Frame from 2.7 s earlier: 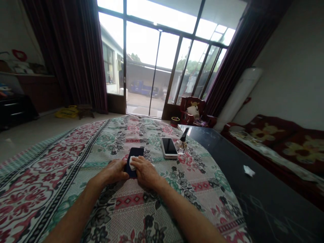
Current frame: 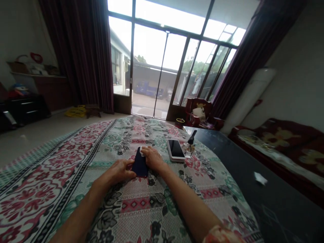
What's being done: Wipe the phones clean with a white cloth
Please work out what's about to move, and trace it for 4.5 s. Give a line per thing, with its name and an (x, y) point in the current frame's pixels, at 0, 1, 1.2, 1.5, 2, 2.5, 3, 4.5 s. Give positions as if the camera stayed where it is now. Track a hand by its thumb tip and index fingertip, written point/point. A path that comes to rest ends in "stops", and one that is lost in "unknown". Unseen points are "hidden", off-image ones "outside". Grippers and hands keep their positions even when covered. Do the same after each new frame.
small white cloth: (142, 151) (142, 150) (142, 148) (141, 148) (139, 161) (140, 157) (144, 151) (138, 153)
left hand: (135, 174)/(137, 169) (134, 174)/(138, 159) stops
right hand: (146, 155)/(139, 154) (144, 153)/(139, 151) (142, 153)/(139, 151) (143, 151)/(138, 151) (143, 165)/(137, 165) (144, 159)/(137, 160) (148, 153)/(141, 153) (141, 156)/(138, 159)

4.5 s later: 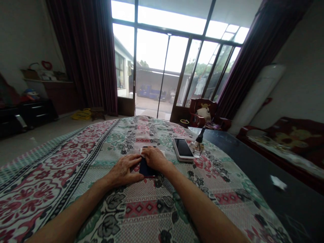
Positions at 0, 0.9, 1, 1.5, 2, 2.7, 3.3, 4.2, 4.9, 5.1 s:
small white cloth: (142, 153) (148, 149) (148, 149) (149, 156) (150, 148) (152, 148) (154, 151) (147, 166) (150, 150) (147, 156)
left hand: (142, 176)/(145, 160) (141, 175)/(144, 167) (141, 175)/(144, 167) (141, 176)/(144, 168) (141, 172)/(145, 164) (142, 171)/(145, 162) (142, 170)/(145, 163) (142, 170)/(144, 163) (142, 170)/(144, 162) (141, 171)/(144, 158)
right hand: (145, 156)/(142, 159) (150, 150)/(144, 150) (150, 151)/(145, 153) (154, 159)/(146, 161) (154, 150)/(147, 149) (155, 150)/(148, 149) (156, 154)/(149, 154) (154, 169)/(149, 172) (153, 153)/(147, 152) (152, 161)/(144, 160)

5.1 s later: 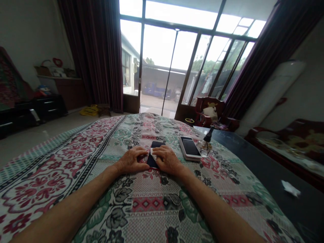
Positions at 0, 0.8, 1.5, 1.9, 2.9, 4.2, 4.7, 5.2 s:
small white cloth: (153, 153) (157, 150) (155, 160) (151, 165) (162, 155) (158, 153) (147, 159) (160, 144)
left hand: (148, 167)/(150, 155) (147, 169)/(150, 153) (146, 169)/(152, 155) (145, 168)/(152, 155) (151, 167)/(152, 154) (145, 160)/(150, 154) stops
right hand: (158, 158)/(150, 157) (160, 155)/(153, 154) (164, 160)/(157, 166) (159, 165)/(151, 173) (171, 156)/(162, 160) (163, 156)/(157, 159) (152, 163)/(146, 166) (163, 146)/(158, 148)

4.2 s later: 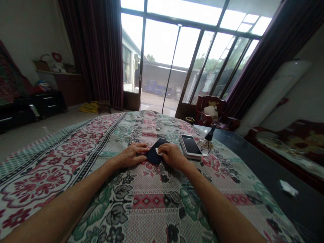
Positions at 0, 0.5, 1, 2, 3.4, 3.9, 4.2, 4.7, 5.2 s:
small white cloth: (158, 151) (148, 156) (160, 142) (147, 150) (151, 161) (150, 155) (147, 156) (158, 167) (152, 152)
left hand: (146, 158)/(151, 151) (145, 158)/(150, 152) (147, 157)/(151, 153) (141, 150)/(144, 151) (137, 151)/(144, 153) (142, 158)/(146, 153) (142, 152)/(146, 151) stops
right hand: (163, 154)/(157, 156) (153, 160)/(147, 163) (164, 144)/(159, 145) (150, 157)/(145, 155) (159, 164)/(152, 170) (158, 158)/(148, 160) (153, 159)/(144, 162) (164, 165)/(154, 169) (159, 157)/(150, 158)

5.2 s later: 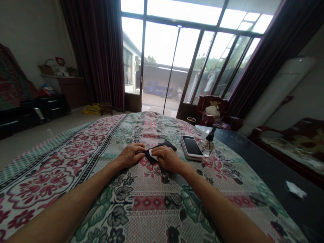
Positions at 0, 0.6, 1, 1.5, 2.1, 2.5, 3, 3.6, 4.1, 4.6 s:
dark blue smartphone: (160, 152) (160, 151) (155, 151) (154, 150) (154, 150) (155, 149) (153, 150) (153, 150) (154, 150) (156, 149)
small white cloth: (152, 153) (154, 153) (155, 151) (156, 151) (166, 143) (147, 151) (161, 142) (163, 140) (154, 144) (144, 151)
left hand: (144, 153)/(148, 153) (151, 163)/(151, 144) (145, 159)/(147, 141) (147, 160)/(146, 142) (148, 160)/(146, 142) (148, 160)/(146, 141) (149, 160)/(146, 140) (141, 154)/(145, 150) (140, 152)/(142, 151) (141, 152)/(143, 153)
right hand: (160, 158)/(151, 160) (158, 159)/(152, 159) (159, 157)/(153, 155) (158, 157)/(155, 158) (169, 147)/(163, 146) (149, 159)/(145, 157) (164, 146)/(158, 144) (166, 144)/(160, 142) (157, 148)/(151, 147) (147, 155)/(140, 156)

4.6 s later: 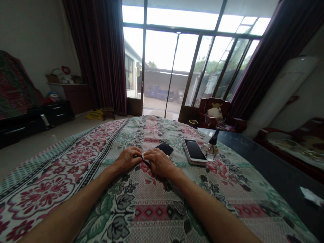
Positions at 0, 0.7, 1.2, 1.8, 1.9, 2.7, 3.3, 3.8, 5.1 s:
small white cloth: (145, 157) (145, 162) (149, 164) (162, 153) (157, 157) (165, 149) (149, 155) (157, 151) (157, 153)
left hand: (142, 158)/(144, 159) (142, 159)/(146, 157) (142, 159)/(147, 157) (142, 158)/(147, 156) (142, 158)/(147, 156) (142, 158)/(146, 156) (142, 157)/(146, 156) (143, 158)/(146, 157) (146, 162)/(150, 158)
right hand: (148, 161)/(141, 161) (150, 167)/(143, 170) (154, 168)/(147, 170) (165, 157)/(158, 156) (160, 162)/(152, 161) (169, 152)/(162, 149) (155, 160)/(146, 160) (162, 156)/(154, 153) (162, 157)/(154, 155)

